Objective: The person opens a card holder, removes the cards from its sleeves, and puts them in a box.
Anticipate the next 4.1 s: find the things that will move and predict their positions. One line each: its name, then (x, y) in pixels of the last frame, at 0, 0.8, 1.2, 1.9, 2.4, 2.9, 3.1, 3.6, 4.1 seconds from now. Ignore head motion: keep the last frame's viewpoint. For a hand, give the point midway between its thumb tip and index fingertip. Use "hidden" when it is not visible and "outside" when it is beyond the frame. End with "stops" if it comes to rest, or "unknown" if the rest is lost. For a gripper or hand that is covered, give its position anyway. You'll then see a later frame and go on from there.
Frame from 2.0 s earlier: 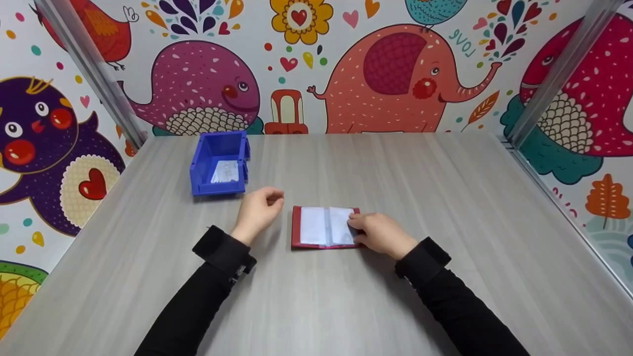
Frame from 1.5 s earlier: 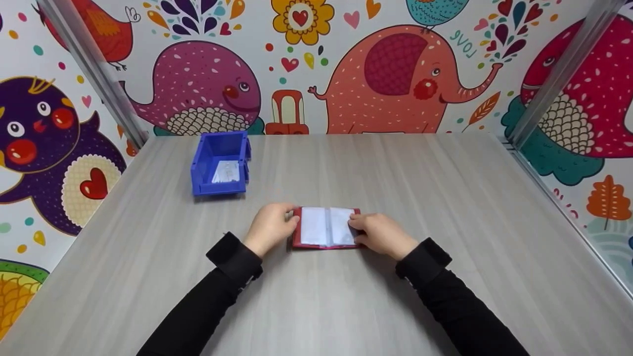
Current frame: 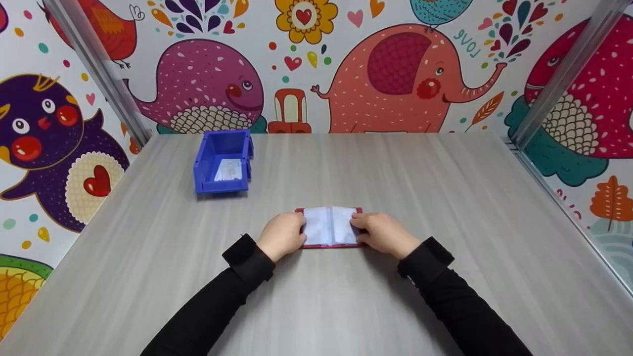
left hand: (301, 239) (300, 239) (301, 239) (300, 239) (301, 239) (300, 239) (300, 239) (310, 236) (321, 242)

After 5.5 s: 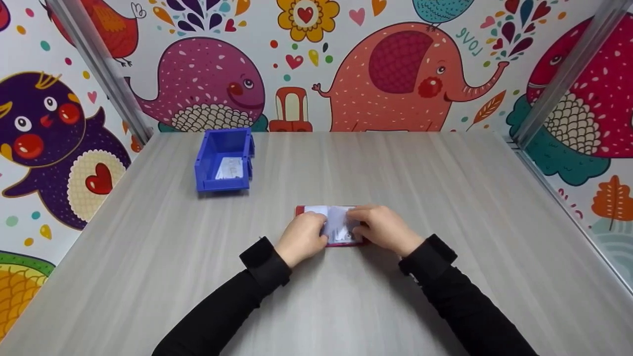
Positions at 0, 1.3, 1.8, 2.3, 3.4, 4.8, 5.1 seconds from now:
left hand: (321, 240) (312, 225) (306, 229) (304, 233) (303, 234) (319, 220) (327, 222)

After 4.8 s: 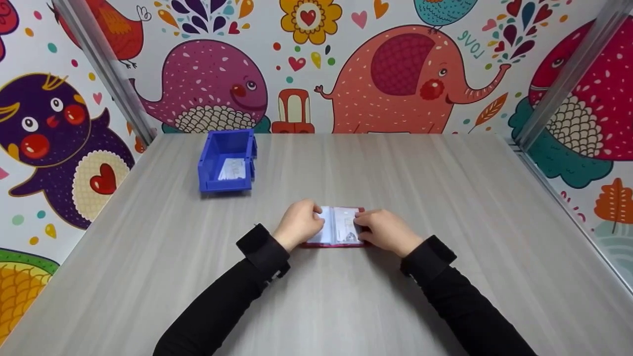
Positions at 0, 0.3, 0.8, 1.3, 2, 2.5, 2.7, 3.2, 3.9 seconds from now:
left hand: (320, 221) (328, 223) (332, 228) stops

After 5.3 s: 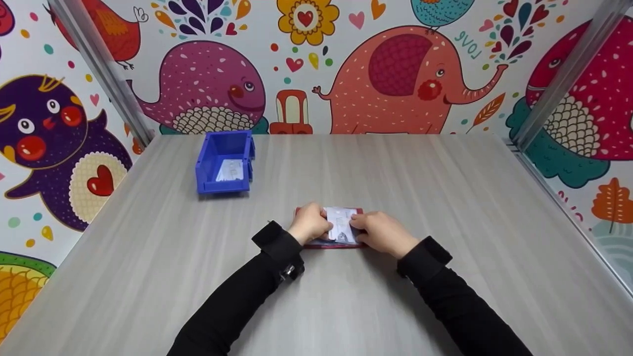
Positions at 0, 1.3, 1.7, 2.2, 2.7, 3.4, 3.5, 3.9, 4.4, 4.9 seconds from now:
white printed card: (337, 224) (322, 223) (319, 223) (312, 220) (287, 204) (246, 183) (240, 180) (227, 168) (224, 165) (223, 163)
left hand: (327, 229) (310, 226) (306, 227) (301, 222) (274, 207) (234, 191) (228, 188) (214, 179) (211, 175) (210, 173)

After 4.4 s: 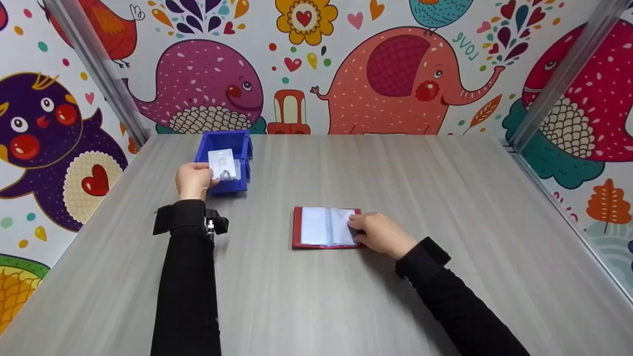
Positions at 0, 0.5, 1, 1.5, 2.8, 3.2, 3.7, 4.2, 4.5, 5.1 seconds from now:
left hand: (208, 175) (208, 173) (212, 170) (211, 171) (242, 178) (259, 186) (279, 199) (291, 214) (294, 223) (295, 230)

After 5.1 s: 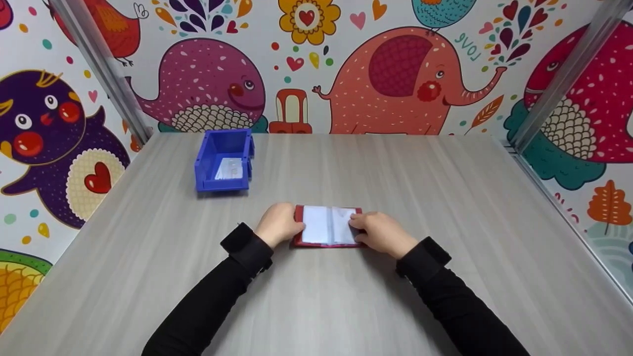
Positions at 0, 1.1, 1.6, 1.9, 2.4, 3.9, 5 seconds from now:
left hand: (296, 229) (299, 231) (299, 232) (299, 232) (299, 232) (299, 231) (321, 242)

